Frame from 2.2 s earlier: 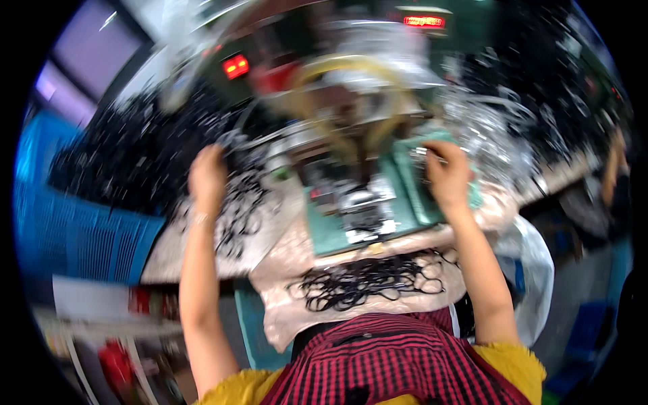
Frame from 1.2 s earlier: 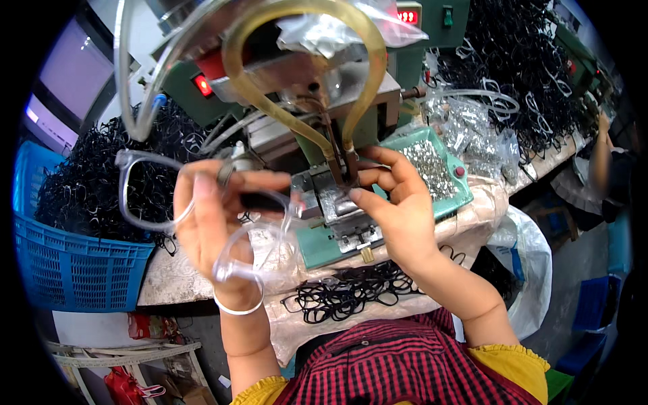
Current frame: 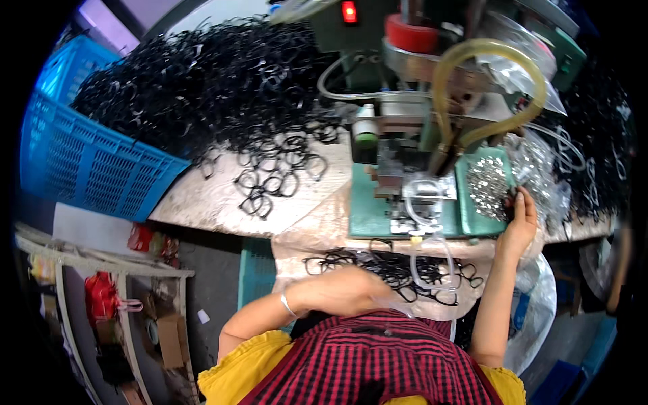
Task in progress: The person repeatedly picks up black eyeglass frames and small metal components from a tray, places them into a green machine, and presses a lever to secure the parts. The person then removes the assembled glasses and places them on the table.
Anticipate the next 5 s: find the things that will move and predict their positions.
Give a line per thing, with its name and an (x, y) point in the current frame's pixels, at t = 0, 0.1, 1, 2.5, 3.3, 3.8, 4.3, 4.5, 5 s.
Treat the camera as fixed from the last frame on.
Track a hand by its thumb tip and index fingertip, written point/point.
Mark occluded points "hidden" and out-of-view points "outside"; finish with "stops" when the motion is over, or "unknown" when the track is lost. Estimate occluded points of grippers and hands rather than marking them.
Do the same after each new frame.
clear eyeglass frame: hidden hidden (301, 159) (432, 235) (432, 235) (432, 235) hidden hidden hidden
black eyeglass frame: hidden hidden hidden hidden (268, 150) (319, 103) (432, 229) (433, 232) (430, 235)
left hand: (369, 297)/(376, 291) (309, 231)/(312, 223) (293, 157)/(294, 153) (257, 171)/(258, 156) (268, 149)/(265, 151) (306, 143)/(312, 121) (410, 243)/(427, 239) (414, 240)/(427, 237) (240, 178)/(238, 174)
right hand: (517, 191)/(515, 184) (508, 178)/(508, 172) (448, 176)/(454, 157) (497, 179)/(498, 173) (473, 182)/(475, 172) (434, 174)/(457, 139) (484, 193)/(489, 186) (471, 168)/(474, 165) (506, 183)/(506, 174)

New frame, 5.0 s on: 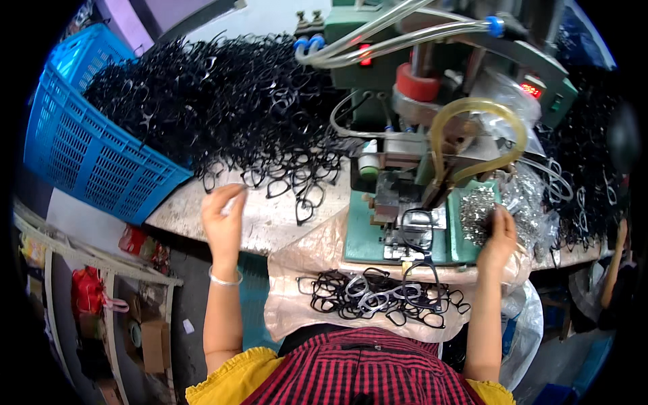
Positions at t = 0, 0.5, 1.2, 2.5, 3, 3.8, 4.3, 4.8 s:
black eyeglass frame: hidden (294, 197) (303, 190) (405, 258) (405, 258) (405, 258) hidden hidden
black eyeglass frame: hidden hidden hidden hidden (285, 186) (304, 196) (413, 249) (405, 249)
left hand: (246, 196)/(245, 193) (291, 188)/(286, 193) (308, 190)/(314, 182) (296, 205)/(299, 198) (291, 171)/(291, 169) (297, 194)/(301, 191) (406, 267)/(416, 259) (396, 277)/(404, 268)
right hand: (495, 212)/(494, 204) (497, 247)/(499, 241) (425, 204)/(441, 176) (475, 224)/(478, 220) (493, 241)/(496, 234) (427, 202)/(444, 177) (484, 199)/(494, 178) (497, 220)/(500, 216)

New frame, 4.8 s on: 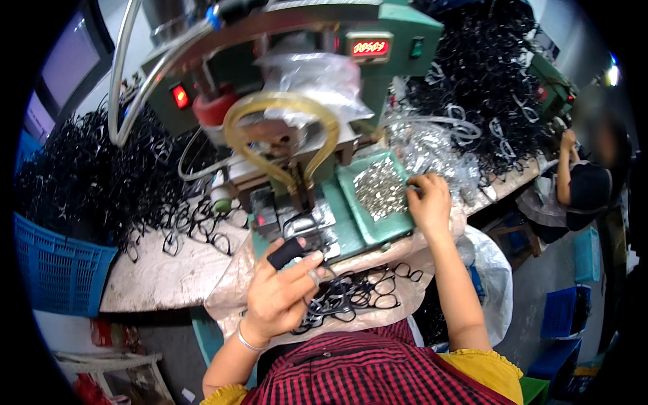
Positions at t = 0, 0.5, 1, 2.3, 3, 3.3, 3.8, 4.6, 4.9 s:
black eyeglass frame: hidden hidden (172, 257) (321, 258) (321, 261) (321, 261) (321, 261) hidden hidden
black eyeglass frame: hidden hidden hidden hidden hidden hidden (195, 224) (202, 201) (203, 204)
left hand: (315, 287)/(316, 278) (199, 234)/(195, 234) (157, 243)/(158, 244) (317, 277)/(320, 268) (190, 260)/(187, 251) (205, 253)/(201, 243) (202, 232)/(201, 236) (197, 194)/(212, 216) (213, 203)/(224, 206)
right hand: (412, 190)/(414, 185) (378, 182)/(379, 176) (410, 220)/(413, 213) (412, 174)/(420, 159) (410, 175)/(410, 172) (400, 181)/(400, 177) (382, 216)/(379, 209) (311, 209)/(324, 173) (311, 205)/(323, 169)

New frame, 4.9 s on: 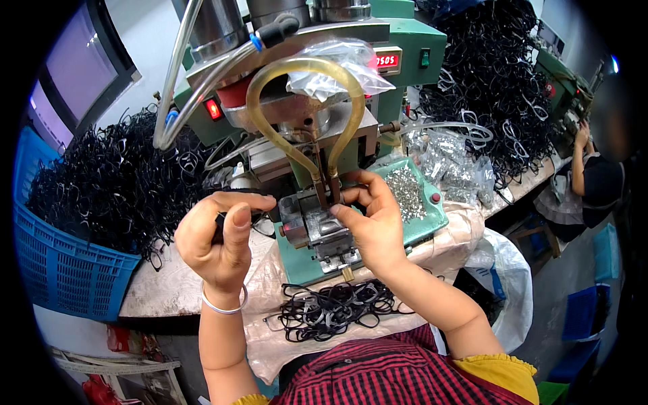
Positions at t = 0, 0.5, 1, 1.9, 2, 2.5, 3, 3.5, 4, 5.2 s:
black eyeglass frame: (235, 207) (376, 259) (332, 257) (341, 263) (341, 263) (341, 263) hidden hidden hidden hidden
black eyeglass frame: hidden hidden hidden hidden (219, 238) (226, 241) (270, 247) (339, 252) (338, 263) (338, 263)
left hand: (248, 202)/(255, 208) (388, 297)/(357, 287) (372, 298)/(330, 288) (208, 233)/(204, 237) (225, 238)/(221, 239) (238, 231)/(241, 241) (354, 281)/(323, 277) (383, 293)/(354, 288) (172, 248)/(170, 241) (219, 247)/(216, 233)
right hand: (334, 210)/(344, 176) (427, 218)/(431, 212) (372, 195)/(371, 190) (399, 193)/(399, 187) (418, 206)/(418, 201) (344, 204)/(356, 177) (355, 224)/(351, 189) (378, 183)/(380, 177) (414, 187)/(411, 182) (338, 211)/(347, 182)

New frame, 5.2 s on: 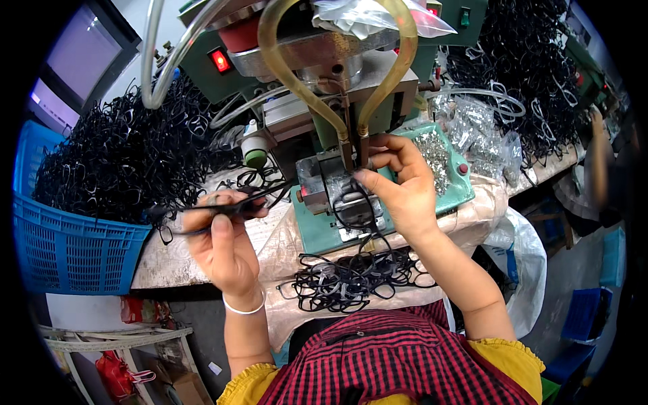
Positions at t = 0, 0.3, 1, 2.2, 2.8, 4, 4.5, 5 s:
black eyeglass frame: (218, 210) (267, 250) (364, 234) (364, 234) hidden hidden hidden hidden
black eyeglass frame: hidden hidden hidden (246, 217) (318, 233) (359, 237) (359, 237) hidden
black eyeglass frame: hidden hidden hidden hidden hidden hidden (197, 202) (218, 193)
left hand: (227, 217)/(224, 201) (303, 225)/(307, 214) (321, 275)/(317, 263) (242, 213)/(246, 208) (326, 237)/(334, 233) (218, 208)/(216, 201) (201, 193)/(205, 201) (224, 174)/(234, 164)
right hand: (362, 176)/(372, 144) (376, 187)/(376, 152) (431, 149)/(432, 143) (369, 172)/(380, 143) (398, 176)/(398, 153) (431, 159)/(430, 152) (399, 175)/(395, 162) (361, 176)/(370, 140)

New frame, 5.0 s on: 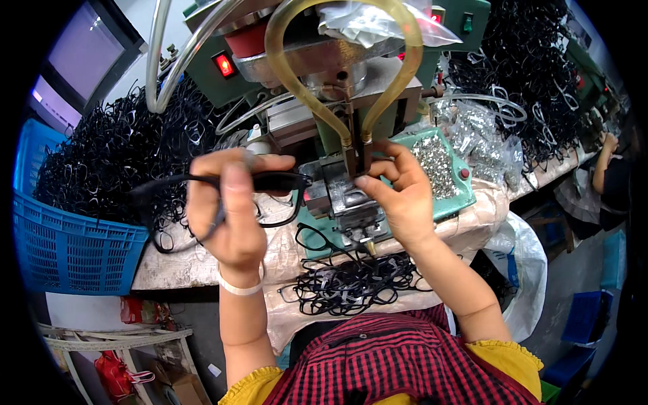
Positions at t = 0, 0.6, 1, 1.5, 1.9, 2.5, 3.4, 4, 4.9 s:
black eyeglass frame: (223, 197) (364, 237) (364, 240) (364, 240) (364, 240) (364, 240) hidden hidden hidden
black eyeglass frame: hidden hidden hidden hidden hidden (213, 201) (363, 228) (354, 215) (358, 236)
bunch of eyeglass frames: (354, 283) (354, 283) (354, 283) (354, 283) (354, 283) (354, 283) (354, 283) (417, 280) hidden
left hand: (229, 179)/(238, 169) (377, 217)/(390, 232) (283, 258)/(278, 249) (225, 204)/(225, 198) (247, 199)/(249, 200) (214, 194)/(213, 198) (370, 252)/(376, 239) (417, 312)/(400, 283) (369, 254)/(384, 249)
right hand: (363, 182)/(372, 146) (425, 174)/(428, 167) (444, 167)/(443, 162) (425, 150)/(422, 143) (454, 199)/(451, 191) (358, 182)/(365, 143) (434, 162)/(435, 158) (436, 175)/(433, 166) (374, 175)/(375, 153)

